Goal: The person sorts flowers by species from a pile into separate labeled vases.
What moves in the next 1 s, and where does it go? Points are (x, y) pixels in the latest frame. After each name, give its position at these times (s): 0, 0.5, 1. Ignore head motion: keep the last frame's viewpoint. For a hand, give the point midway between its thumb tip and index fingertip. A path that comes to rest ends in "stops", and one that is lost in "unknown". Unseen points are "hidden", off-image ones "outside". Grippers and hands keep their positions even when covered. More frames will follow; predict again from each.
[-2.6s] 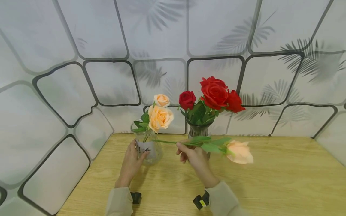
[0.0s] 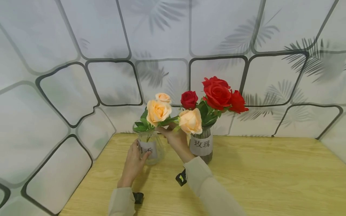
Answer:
peach rose with green stem: (185, 121) (183, 118) (164, 113)
right hand: (158, 127) (165, 119) (155, 121)

